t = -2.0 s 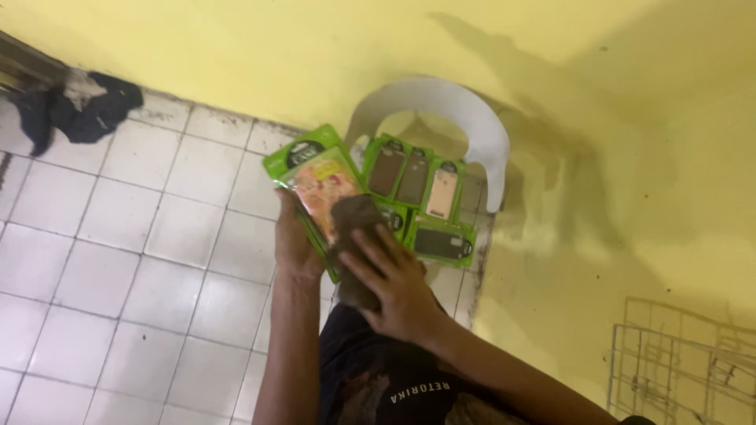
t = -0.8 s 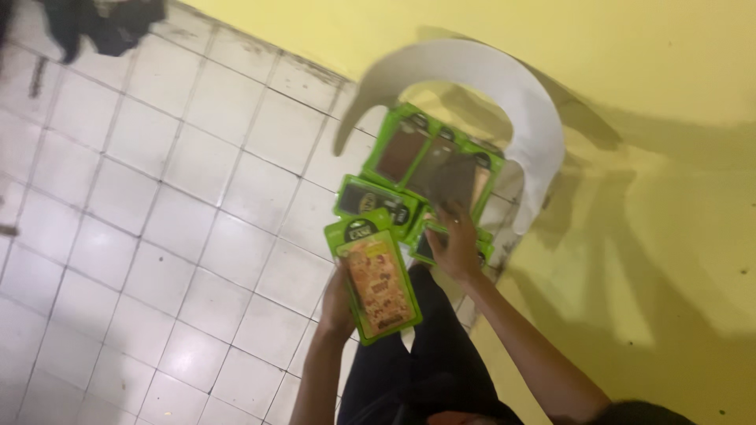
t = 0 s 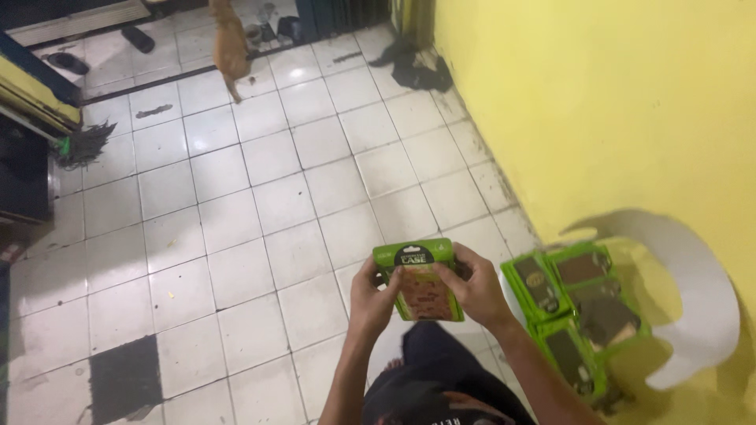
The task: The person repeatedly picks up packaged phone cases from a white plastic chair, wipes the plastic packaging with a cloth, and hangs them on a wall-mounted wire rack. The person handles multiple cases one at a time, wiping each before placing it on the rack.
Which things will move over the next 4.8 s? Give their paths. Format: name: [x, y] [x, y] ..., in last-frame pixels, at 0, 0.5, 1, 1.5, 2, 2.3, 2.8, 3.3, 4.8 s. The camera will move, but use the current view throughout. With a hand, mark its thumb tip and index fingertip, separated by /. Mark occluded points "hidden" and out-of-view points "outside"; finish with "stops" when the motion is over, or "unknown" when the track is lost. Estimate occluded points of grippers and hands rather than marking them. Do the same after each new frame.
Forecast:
pink patterned phone case in green packaging: [422, 284] [386, 160] [411, 43] outside hidden hidden hidden hidden hidden
maroon phone case in green packaging: [579, 267] [579, 267] [579, 267] [579, 267] [579, 267] [579, 267] [579, 267] [579, 267] [596, 285]
left hand: [402, 271]/[400, 258] [376, 153]/[374, 141] [402, 17]/[405, 12] outside outside outside outside [569, 23]/[590, 23] [590, 308]/[602, 273]
right hand: [437, 268]/[433, 255] [400, 148]/[399, 142] [421, 56]/[429, 48] outside unknown

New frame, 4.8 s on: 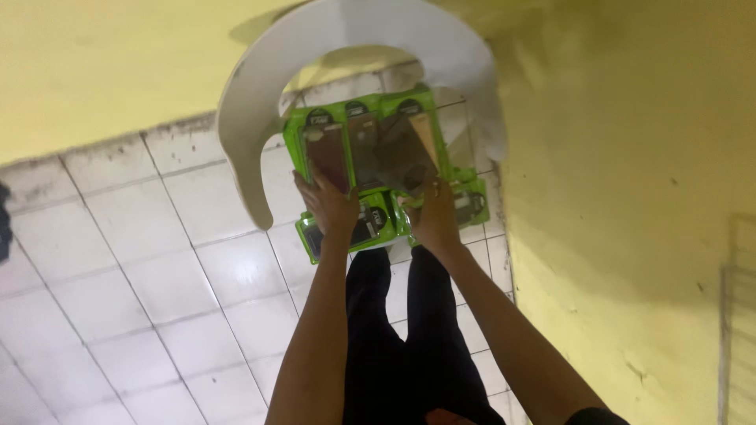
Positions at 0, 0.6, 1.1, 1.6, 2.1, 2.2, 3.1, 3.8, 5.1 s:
dark brown wiping cloth: [402, 159] [392, 171] [353, 294] outside outside outside outside outside [351, 241]
maroon phone case in green packaging: [326, 153] [315, 166] [365, 332] outside outside outside outside outside [335, 368]
left hand: [356, 190]/[306, 164] [342, 196]/[293, 171] [313, 388]/[355, 341] outside outside outside outside outside [270, 404]/[290, 366]
right hand: [409, 207]/[430, 170] [397, 201]/[416, 163] [368, 376]/[369, 313] outside outside outside outside outside [368, 264]/[365, 213]

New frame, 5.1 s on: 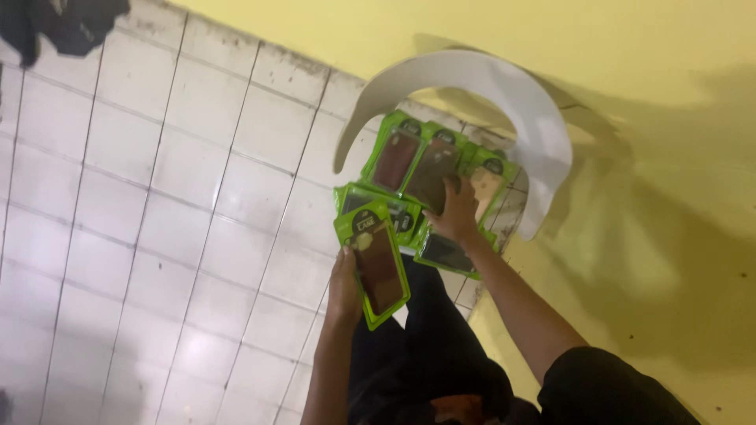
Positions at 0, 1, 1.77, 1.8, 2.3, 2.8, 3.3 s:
dark brown wiping cloth: [436, 185] [364, 303] hidden hidden hidden hidden hidden
maroon phone case in green packaging: [376, 264] [235, 362] outside outside hidden hidden hidden
left hand: [346, 248]/[361, 237] [179, 366]/[203, 332] outside outside unknown
right hand: [424, 213]/[446, 176] [225, 338]/[221, 300] outside outside unknown

